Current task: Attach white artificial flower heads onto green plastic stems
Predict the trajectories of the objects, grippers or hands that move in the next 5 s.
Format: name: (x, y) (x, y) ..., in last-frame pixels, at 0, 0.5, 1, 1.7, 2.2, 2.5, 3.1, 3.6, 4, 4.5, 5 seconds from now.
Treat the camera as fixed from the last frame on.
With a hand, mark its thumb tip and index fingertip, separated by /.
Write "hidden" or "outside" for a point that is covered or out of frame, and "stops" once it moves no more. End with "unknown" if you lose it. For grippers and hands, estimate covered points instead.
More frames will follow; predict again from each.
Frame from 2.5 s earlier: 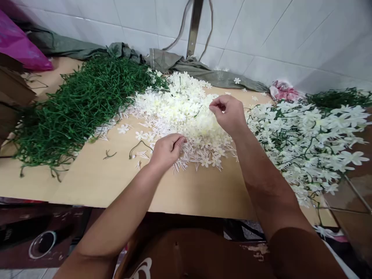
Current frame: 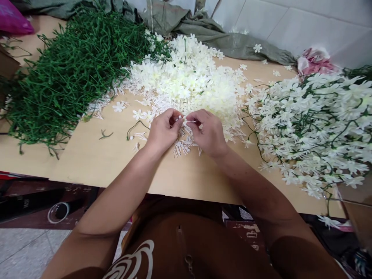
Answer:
curved green plastic stem: (135, 124) (135, 124) (135, 124) (135, 124) (142, 128) (146, 130) (133, 124) (175, 154) stops
white artificial flower head: (180, 117) (182, 118) (185, 118) (187, 122) (173, 162) (183, 144) (184, 143) (197, 135) (196, 132) (191, 139) (190, 139)
left hand: (182, 121)/(181, 120) (182, 121)/(181, 121) (188, 120)/(183, 122) (190, 121)/(185, 122) (147, 132)/(152, 133) (143, 126)/(149, 128) (138, 104)/(141, 100) (192, 135)/(191, 139) (190, 136)/(190, 141) (191, 134)/(183, 144) (192, 131)/(181, 146)
right hand: (189, 122)/(187, 123) (186, 120)/(187, 123) (187, 121)/(190, 124) (185, 124)/(189, 121) (173, 163)/(179, 160) (180, 145)/(186, 145) (181, 146)/(188, 144) (193, 135)/(200, 136) (196, 135)/(200, 137) (187, 141)/(195, 141) (187, 141)/(194, 140)

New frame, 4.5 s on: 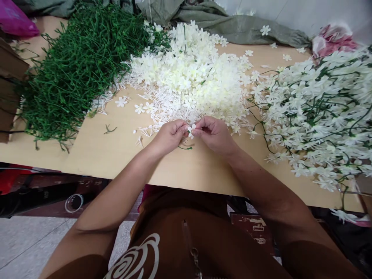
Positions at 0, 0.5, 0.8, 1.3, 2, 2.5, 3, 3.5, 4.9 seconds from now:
curved green plastic stem: (181, 145) (179, 146) (179, 146) (182, 145) (182, 145) (180, 145) (184, 145) (194, 122) (164, 133)
white artificial flower head: (192, 130) (192, 131) (190, 131) (188, 130) (191, 126) (191, 124) (190, 128) (206, 124) (184, 132)
left hand: (192, 126)/(184, 136) (193, 122)/(183, 138) (191, 124)/(183, 137) (187, 124)/(183, 135) (188, 122)/(182, 135) (191, 119)/(183, 133) (188, 123)/(185, 135) (195, 140)/(196, 133) (177, 113)/(174, 118)
right hand: (188, 132)/(197, 133) (188, 132)/(196, 132) (186, 135)/(194, 134) (183, 131)/(193, 132) (181, 137)/(191, 130) (187, 126)/(192, 134) (183, 129)/(195, 136) (200, 113)/(209, 127) (197, 99)/(197, 105)

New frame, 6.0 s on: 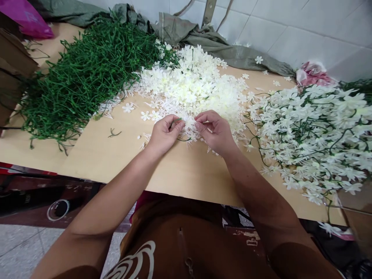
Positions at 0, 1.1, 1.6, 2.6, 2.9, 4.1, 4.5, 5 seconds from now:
curved green plastic stem: (179, 139) (178, 139) (181, 143) (180, 149) (180, 151) hidden hidden hidden
white artificial flower head: (192, 136) (194, 135) (198, 142) (196, 153) (196, 155) hidden hidden hidden
white artificial flower head: (189, 122) (195, 126) (193, 130) (190, 130) (189, 133) hidden hidden hidden
left hand: (188, 124)/(181, 126) (183, 120)/(183, 126) (190, 127)/(183, 139) (194, 127)/(180, 140) (196, 130)/(180, 142) (193, 125)/(188, 137) (188, 129)/(186, 137) (191, 128)/(191, 126)
right hand: (192, 124)/(197, 128) (193, 127)/(201, 129) (191, 131)/(195, 129) (190, 130)/(195, 135) (188, 133)/(194, 136) unknown

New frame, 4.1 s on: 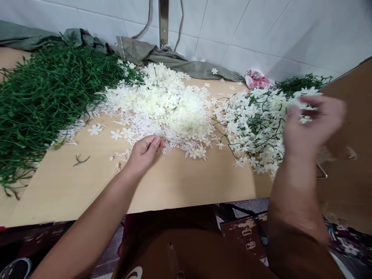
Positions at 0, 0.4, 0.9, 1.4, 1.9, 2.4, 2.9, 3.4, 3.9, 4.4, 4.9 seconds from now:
white artificial flower head: hidden hidden (168, 137) (159, 138) (158, 139) (161, 140) (161, 137) (162, 140) stops
left hand: (164, 138)/(163, 148) (161, 141)/(162, 149) (164, 140)/(164, 138) (162, 137)/(155, 137) (159, 141)/(158, 140) (163, 141)/(160, 143) (160, 140)/(158, 138) (163, 139)/(157, 138) (166, 140)/(160, 139) (166, 140)/(163, 138) (165, 141)/(160, 142)

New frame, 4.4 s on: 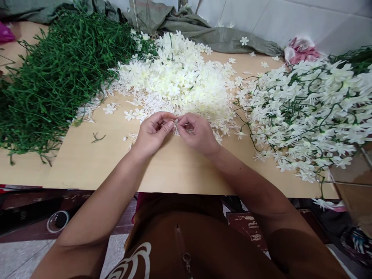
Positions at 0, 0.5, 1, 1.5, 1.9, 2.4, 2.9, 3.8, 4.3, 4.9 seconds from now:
white artificial flower head: (176, 125) (176, 125) (176, 134) (184, 136) (188, 132) (194, 127) (200, 121) (202, 118) (214, 111) (199, 130)
curved green plastic stem: hidden hidden hidden hidden outside (175, 118) (183, 130) (192, 135) (186, 142) (179, 149)
curved green plastic stem: hidden hidden hidden hidden hidden (168, 124) (173, 140) (177, 119) (98, 123) (98, 123)
left hand: (179, 123)/(176, 121) (177, 125)/(172, 125) (169, 127)/(168, 132) (48, 107)/(61, 103) outside (167, 103)/(175, 107) (189, 110)/(187, 111) (197, 135)/(193, 129) (51, 40)/(57, 50) (193, 133)/(190, 139)
right hand: (179, 126)/(181, 130) (174, 127)/(182, 126) (177, 133)/(180, 136) (182, 133)/(188, 138) (185, 130)/(189, 135) (190, 120)/(194, 127) (201, 119)/(199, 125) (205, 118)/(205, 123) (214, 109)/(213, 115) (196, 127)/(198, 132)

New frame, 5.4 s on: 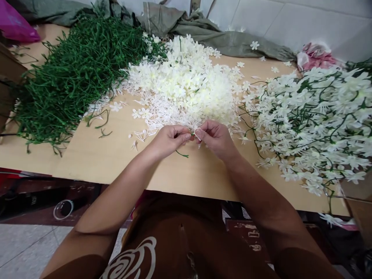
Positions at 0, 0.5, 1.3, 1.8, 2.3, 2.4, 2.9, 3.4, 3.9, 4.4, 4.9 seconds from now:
white artificial flower head: (196, 133) (193, 134) (193, 137) (193, 138) (191, 138) (191, 137) (202, 126) (199, 130) (143, 141) (168, 144) (178, 147)
curved green plastic stem: (178, 150) (176, 152) (174, 154) (176, 151) (176, 154) (176, 154) (188, 125) (175, 123) (154, 107) (166, 119) (177, 124)
left hand: (192, 137)/(189, 142) (189, 137)/(187, 144) (191, 140)/(187, 146) (197, 133)/(185, 146) (198, 134)/(186, 147) (197, 134)/(186, 147) (189, 124)/(190, 128) (172, 115)/(173, 121) (164, 104)/(160, 114) (181, 120)/(174, 124) (186, 123)/(185, 121)
right hand: (193, 131)/(198, 138) (187, 140)/(196, 140) (186, 145)/(197, 142) (191, 140)/(193, 144) (185, 144)/(191, 146) (184, 143)/(191, 145) (195, 128)/(201, 135) (193, 129)/(201, 138) (199, 132)/(196, 137) (199, 117)/(196, 124) (196, 113)/(198, 115)

